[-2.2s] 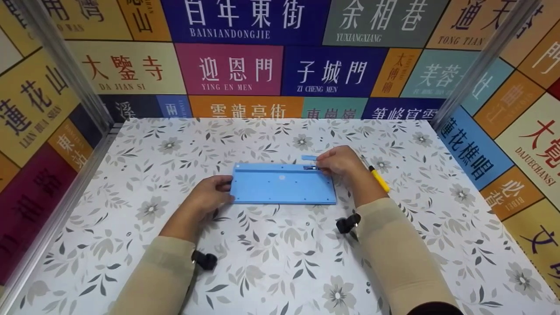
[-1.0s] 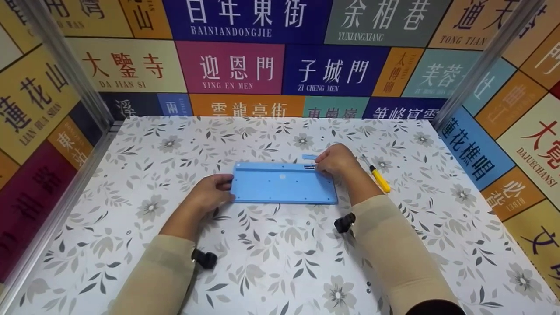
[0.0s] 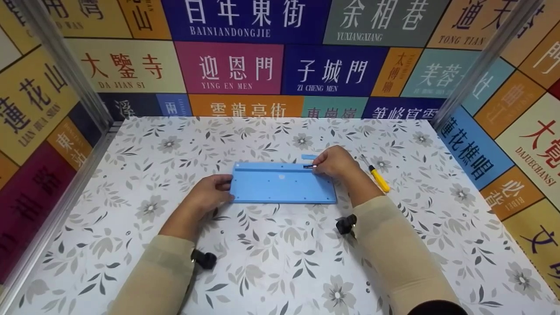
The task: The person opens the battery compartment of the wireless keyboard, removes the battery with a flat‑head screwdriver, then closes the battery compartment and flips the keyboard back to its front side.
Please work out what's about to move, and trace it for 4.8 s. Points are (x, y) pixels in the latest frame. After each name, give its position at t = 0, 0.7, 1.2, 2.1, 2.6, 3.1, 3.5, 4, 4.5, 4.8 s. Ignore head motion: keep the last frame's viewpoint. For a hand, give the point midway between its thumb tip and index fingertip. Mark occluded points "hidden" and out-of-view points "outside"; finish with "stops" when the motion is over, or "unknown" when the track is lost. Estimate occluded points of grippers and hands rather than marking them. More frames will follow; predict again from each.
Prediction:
small black and silver battery: (310, 166) (311, 165) (305, 157) (276, 143) (270, 150) (269, 155) stops
right hand: (319, 166) (321, 161) (317, 153) (287, 140) (280, 146) (281, 152) (282, 152) (289, 145) (306, 141) (316, 143)

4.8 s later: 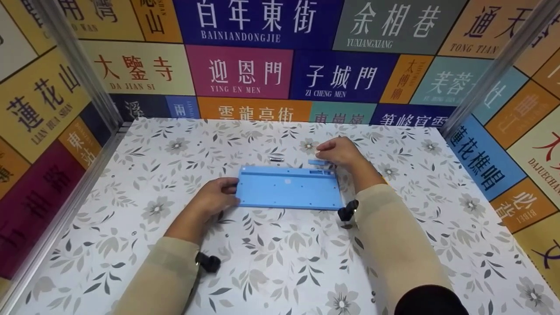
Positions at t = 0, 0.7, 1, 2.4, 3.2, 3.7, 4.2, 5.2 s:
right hand: (323, 149) (328, 156) (329, 158) (330, 159) (331, 159) (330, 164) stops

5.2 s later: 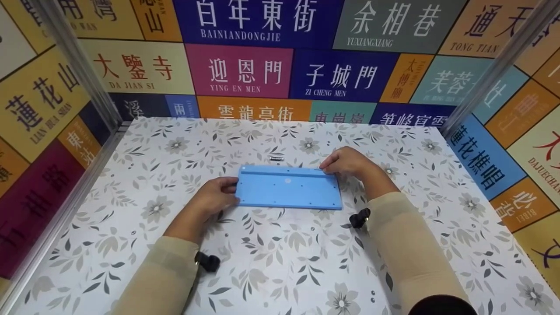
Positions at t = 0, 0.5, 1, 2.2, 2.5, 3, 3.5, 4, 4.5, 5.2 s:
blue wireless keyboard: (289, 187) (289, 187) (289, 187) (289, 187) (289, 187) (289, 187) (289, 187) (289, 187) (289, 186) (281, 177)
left hand: (244, 185) (245, 185) (244, 185) (244, 185) (244, 185) (244, 186) (244, 185) (245, 185) (244, 183) (246, 164)
right hand: (328, 166) (327, 165) (327, 166) (318, 162) (303, 161) (279, 161) (264, 159) (262, 166) (263, 164) (266, 149)

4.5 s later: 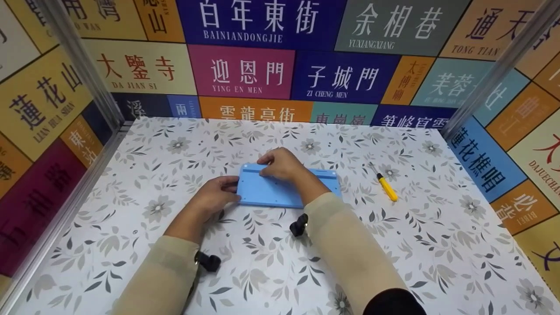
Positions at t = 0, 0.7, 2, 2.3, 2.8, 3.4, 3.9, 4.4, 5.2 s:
blue wireless keyboard: (290, 186) (282, 178) (286, 167) (289, 164) (280, 157) (291, 158) (298, 160) (307, 160) (316, 167)
left hand: (245, 183) (247, 164) (261, 134) (267, 127) (277, 114) (293, 139) (283, 167) (288, 179) (277, 181)
right hand: (264, 165) (268, 149) (270, 116) (275, 110) (287, 96) (304, 96) (318, 97) (332, 100) (362, 116)

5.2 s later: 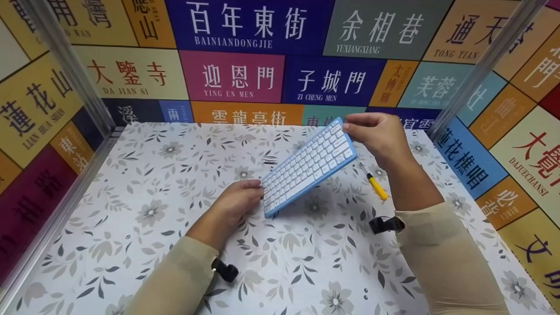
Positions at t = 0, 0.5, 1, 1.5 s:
blue wireless keyboard: (307, 168) (300, 173) (293, 178) (289, 184)
left hand: (269, 183) (255, 179) (247, 178) (243, 176)
right hand: (350, 118) (350, 132) (347, 145) (346, 159)

